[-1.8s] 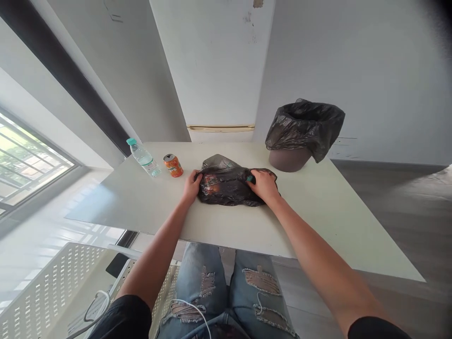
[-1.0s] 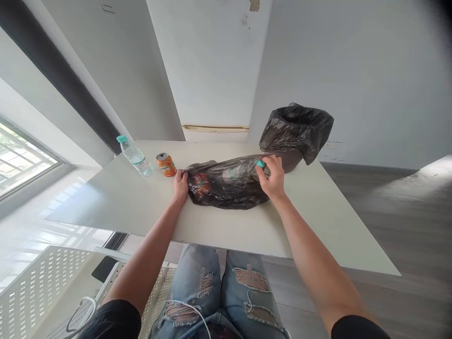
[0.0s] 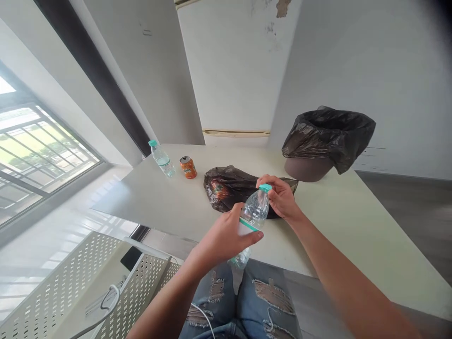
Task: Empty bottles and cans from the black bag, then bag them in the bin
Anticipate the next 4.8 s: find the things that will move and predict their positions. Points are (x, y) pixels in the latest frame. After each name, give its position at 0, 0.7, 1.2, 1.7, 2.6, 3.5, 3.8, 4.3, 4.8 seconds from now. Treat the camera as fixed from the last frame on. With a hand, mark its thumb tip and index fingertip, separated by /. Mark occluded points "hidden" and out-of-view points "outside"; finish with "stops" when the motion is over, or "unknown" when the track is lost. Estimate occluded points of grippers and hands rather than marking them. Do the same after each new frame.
loose black plastic bag: (237, 187) (237, 187) (246, 190) (254, 191) (252, 196) (255, 196) (246, 194) (245, 198) (245, 203)
clear plastic bottle with teal cap: (250, 222) (174, 192) (142, 179) stops
orange soda can: (219, 192) (219, 192) (219, 192) (231, 190) (250, 187) (247, 214) (264, 226) (181, 190) (175, 186)
right hand: (272, 190)/(261, 182) (276, 184)/(287, 202) (270, 187)/(261, 175) (246, 196)/(240, 192) (256, 188)/(252, 178) (253, 224)/(240, 202) (284, 229)/(250, 222) (176, 199)/(184, 187) (195, 195)/(196, 190)

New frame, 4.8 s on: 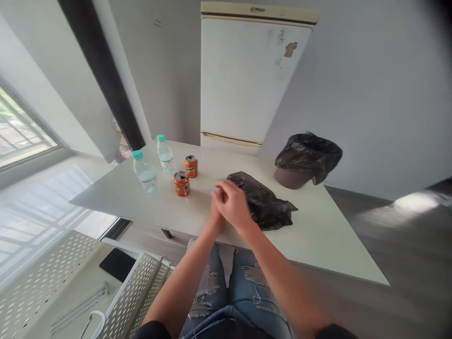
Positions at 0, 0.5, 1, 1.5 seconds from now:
loose black plastic bag: (263, 202) (257, 218) (252, 229) (260, 219)
left hand: (228, 192)/(230, 193) (212, 226)/(217, 227) (218, 209)/(220, 209) (241, 189)/(236, 179)
right hand: (215, 193)/(214, 189) (294, 272)/(283, 268) (265, 196)/(264, 194) (304, 219)/(304, 218)

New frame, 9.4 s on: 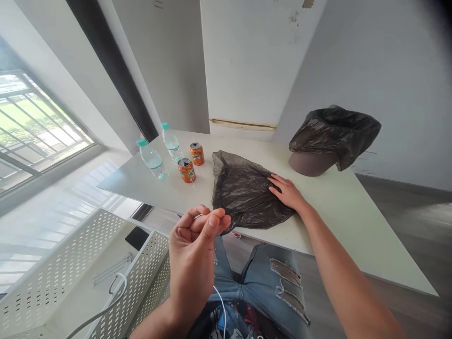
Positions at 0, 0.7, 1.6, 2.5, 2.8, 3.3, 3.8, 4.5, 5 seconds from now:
loose black plastic bag: (245, 192) (246, 192) (246, 195) (250, 206) (246, 206) (243, 205) (253, 194) (242, 191) (242, 193)
left hand: (216, 215)/(207, 212) (212, 211)/(213, 206) (214, 232)/(232, 218) (247, 215)/(245, 192) (241, 217)/(240, 197) (228, 208)/(229, 191) (226, 185)/(227, 177) (273, 202)/(270, 187) (226, 191)/(225, 179)
right hand: (270, 187)/(266, 179) (271, 186)/(270, 172) (261, 232)/(258, 207) (269, 197)/(266, 187) (251, 207)/(245, 191) (254, 207)/(253, 191) (318, 177)/(303, 166) (273, 200)/(268, 186) (271, 199)/(267, 186)

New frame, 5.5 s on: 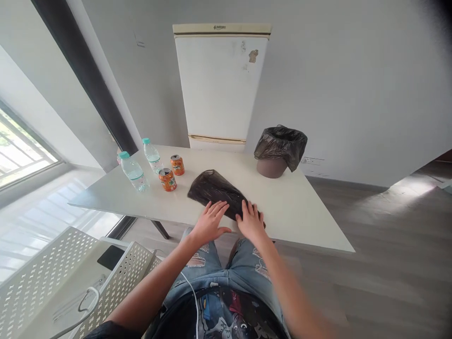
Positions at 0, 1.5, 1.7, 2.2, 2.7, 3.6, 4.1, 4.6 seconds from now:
loose black plastic bag: (222, 195) (231, 200) (230, 200) (231, 200) (231, 208) (232, 203) stops
left hand: (227, 226)/(228, 204) (228, 202)/(229, 192) (232, 206)/(229, 193) (232, 208)/(229, 193) (220, 232)/(224, 225) (233, 206)/(233, 193) stops
right hand: (238, 215)/(242, 202) (238, 198)/(232, 189) (229, 200)/(228, 190) (230, 200)/(228, 190) (243, 237)/(236, 224) (239, 192)/(239, 187) (232, 202)/(230, 192) (235, 203)/(233, 194)

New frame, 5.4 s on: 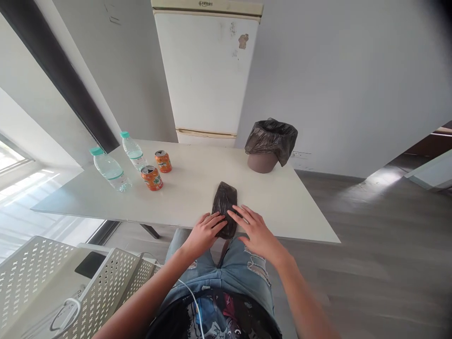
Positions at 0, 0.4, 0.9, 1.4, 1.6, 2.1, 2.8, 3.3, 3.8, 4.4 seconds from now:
loose black plastic bag: (225, 207) (227, 206) (231, 204) (227, 204) (225, 203) (229, 202) (230, 202) (264, 205) (300, 210) (300, 211)
left hand: (213, 231)/(228, 223) (222, 217)/(221, 212) (222, 196)/(220, 192) (208, 197)/(212, 197) (205, 198)/(210, 198) (208, 202)/(212, 199) stops
right hand: (245, 233)/(228, 214) (235, 218)/(228, 220) (240, 209)/(241, 191) (223, 205)/(223, 194) (227, 197)/(223, 186) (215, 202)/(216, 191) (216, 202)/(216, 190) (252, 205)/(248, 193) (292, 213)/(286, 197) (291, 215)/(286, 201)

